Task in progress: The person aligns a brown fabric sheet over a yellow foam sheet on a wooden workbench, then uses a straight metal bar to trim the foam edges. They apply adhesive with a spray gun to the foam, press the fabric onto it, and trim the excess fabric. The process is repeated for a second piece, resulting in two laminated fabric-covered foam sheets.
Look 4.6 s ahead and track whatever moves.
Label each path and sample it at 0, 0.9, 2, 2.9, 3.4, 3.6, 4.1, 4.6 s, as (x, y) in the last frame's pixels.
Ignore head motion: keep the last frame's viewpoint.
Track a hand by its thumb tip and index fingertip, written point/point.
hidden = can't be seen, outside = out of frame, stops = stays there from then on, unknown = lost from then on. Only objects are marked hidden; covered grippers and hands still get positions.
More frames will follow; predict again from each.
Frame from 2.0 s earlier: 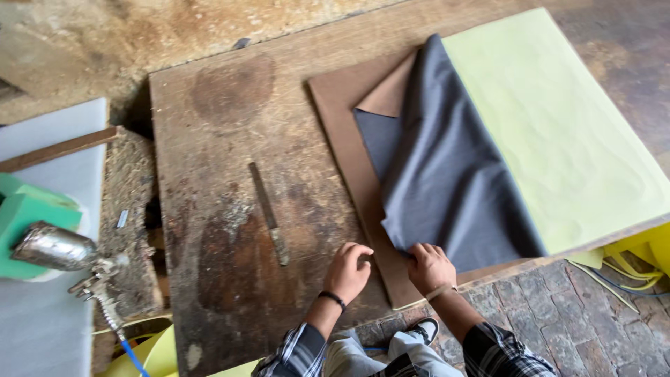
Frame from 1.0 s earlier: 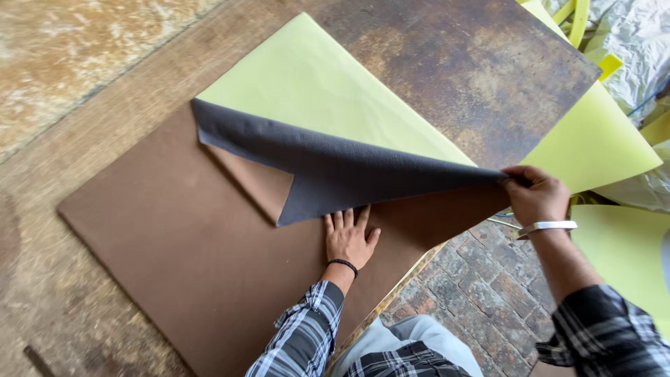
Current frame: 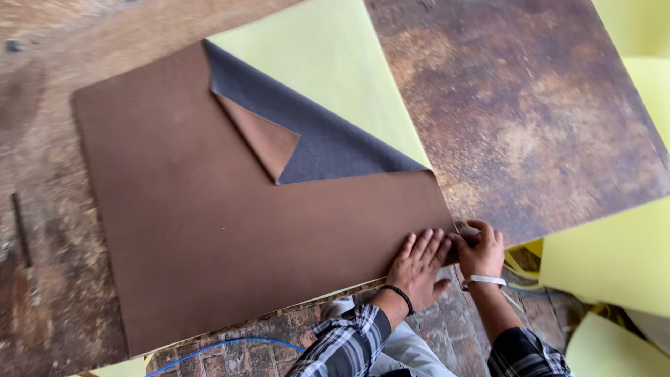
brown fabric sheet with grey backing: (256, 194) (281, 193) (261, 174) (258, 148) stops
left hand: (448, 282)/(445, 240) (281, 152)/(272, 147) (268, 63)/(251, 47) (331, 55)/(324, 34) (287, 51)/(269, 26) (287, 52)/(269, 28) (361, 97)/(341, 63) (352, 98)/(343, 66)
right hand: (454, 236)/(471, 222) (330, 232)/(326, 204) (284, 226)/(275, 195) (302, 47)/(315, 13) (314, 29)/outside (328, 44)/(344, 3) (327, 33)/outside (377, 143)/(403, 113)

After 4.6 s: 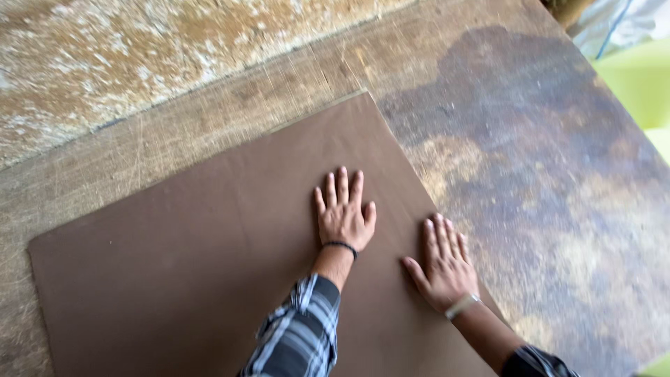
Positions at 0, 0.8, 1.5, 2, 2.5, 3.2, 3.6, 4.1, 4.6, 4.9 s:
long flat metal blade: outside outside outside outside outside outside outside outside outside (133, 320)
left hand: (371, 205)/(357, 171) outside/(415, 342) outside/(306, 348) (307, 249)/(278, 212) (302, 181)/(276, 146) (306, 289)/(267, 261) (269, 329)/(250, 299) outside outside (201, 349)/(196, 333)
right hand: (409, 258)/(433, 220) (443, 334)/(476, 295) (380, 369)/(376, 321) (325, 233)/(336, 187) (325, 142)/(348, 102) (316, 125)/(339, 89) (259, 236)/(256, 200) (163, 366)/(157, 318) (177, 366)/(179, 316) (213, 362)/(217, 345)

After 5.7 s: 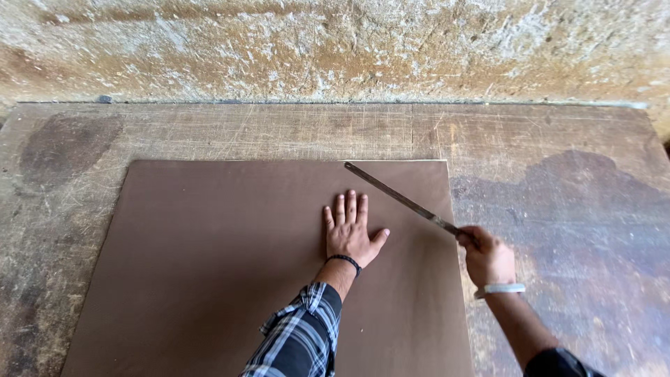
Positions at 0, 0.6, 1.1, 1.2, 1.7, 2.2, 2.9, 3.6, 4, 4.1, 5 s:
long flat metal blade: (408, 203) (372, 161) (391, 166) (390, 167) (385, 166) (406, 168) (441, 153) (338, 156) (503, 168) (514, 192) outside
thin yellow foam strip: hidden hidden hidden hidden hidden (347, 165) (381, 152) (391, 145) (511, 191) (529, 211) outside
left hand: (386, 231)/(362, 194) (383, 209)/(361, 173) (384, 212)/(362, 177) (386, 213)/(364, 177) (384, 213)/(363, 178) (385, 214)/(364, 178) (386, 214)/(365, 180) (388, 212)/(365, 176) (390, 212)/(369, 176) (389, 212)/(369, 177) outside
right hand: (461, 235)/(462, 230) (421, 161)/(418, 158) (456, 163)/(439, 157) (461, 174)/(444, 170) (449, 170)/(433, 163) (482, 175)/(463, 171) (494, 172)/(492, 176) (389, 165)/(386, 159) (526, 214)/(535, 215) (543, 237)/(553, 238) outside

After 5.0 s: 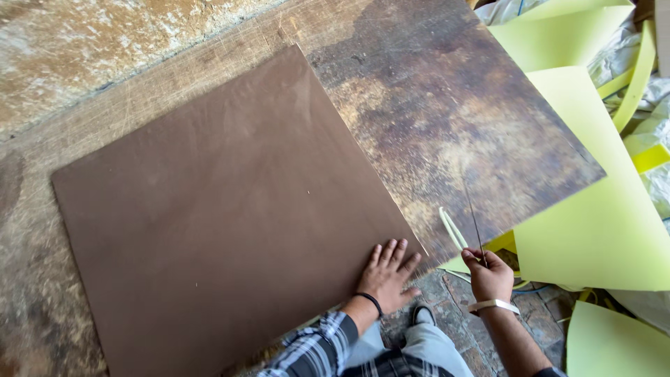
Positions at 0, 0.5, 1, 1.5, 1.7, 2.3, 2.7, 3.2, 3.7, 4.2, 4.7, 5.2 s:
brown fabric sheet with grey backing: (230, 220) (230, 220) (230, 220) (230, 220) (230, 220) (230, 220) (230, 220) (230, 220) (230, 220) (257, 210) (244, 215) (261, 216)
yellow foam sheet: hidden hidden hidden hidden hidden hidden hidden hidden hidden (260, 359) (238, 358) (254, 348)
long flat metal blade: (474, 218) (507, 246) (392, 285) outside outside outside outside outside outside stops
thin yellow foam strip: (451, 226) (462, 251) hidden hidden hidden hidden hidden hidden (473, 367) (473, 367) (473, 367) hidden
left hand: (418, 289)/(417, 251) (377, 323)/(370, 309) outside outside outside outside outside (47, 374)/(51, 360) (109, 376)/(122, 355) (167, 347)/(182, 353) (105, 372)/(125, 352) outside/(94, 359)
right hand: (465, 252)/(467, 252) (504, 287)/(502, 282) (413, 321)/(415, 315) outside outside outside outside outside/(125, 367) outside outside (318, 300)/(314, 298) (337, 272)/(333, 267)

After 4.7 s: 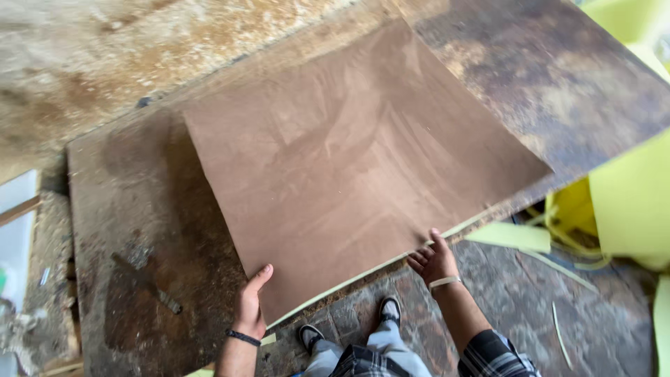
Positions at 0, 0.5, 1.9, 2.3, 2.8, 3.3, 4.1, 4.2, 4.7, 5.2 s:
brown fabric sheet with grey backing: (351, 168) (369, 167) hidden hidden hidden hidden hidden hidden hidden hidden
yellow foam sheet: (366, 274) (391, 251) (364, 164) (364, 156) (364, 147) (360, 145) (351, 144) (351, 151) (309, 162) (309, 162)
left hand: (266, 268)/(272, 262) (248, 270)/(255, 260) (200, 189)/(229, 179) (253, 269)/(227, 270) (257, 264)/(252, 275) (264, 284)/(253, 288) (267, 293)/(258, 297) (262, 293)/(250, 298) (296, 316)/(293, 314) (262, 365)/(261, 362)
right hand: (433, 230)/(421, 236) (459, 196)/(450, 197) (369, 51)/(342, 79) (355, 207)/(359, 181) (360, 192)/(362, 166) (365, 207)/(364, 171) (362, 204)/(358, 171) (359, 203)/(359, 171) (358, 207)/(358, 175) (323, 223)/(323, 203)

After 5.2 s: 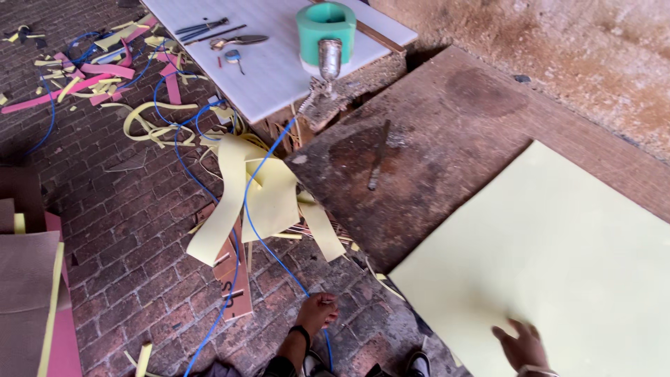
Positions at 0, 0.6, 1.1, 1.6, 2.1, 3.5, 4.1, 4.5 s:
large metal scissors: (238, 41) (238, 41) (238, 41) (238, 41) (238, 41) (238, 77) (222, 123) (179, 145)
left hand: (337, 303)/(336, 298) (287, 268)/(289, 263) (269, 210)/(271, 205) (256, 168)/(260, 166) (274, 127)/(278, 125) (247, 94)/(248, 94) (242, 134)/(242, 135) (186, 150)/(198, 154)
right hand: (489, 325)/(508, 315) (404, 302)/(419, 278) (355, 213)/(356, 210) (324, 175)/(322, 177) (286, 156)/(289, 157) (265, 146)/(267, 148) (240, 159)/(238, 151) (197, 176)/(203, 180)

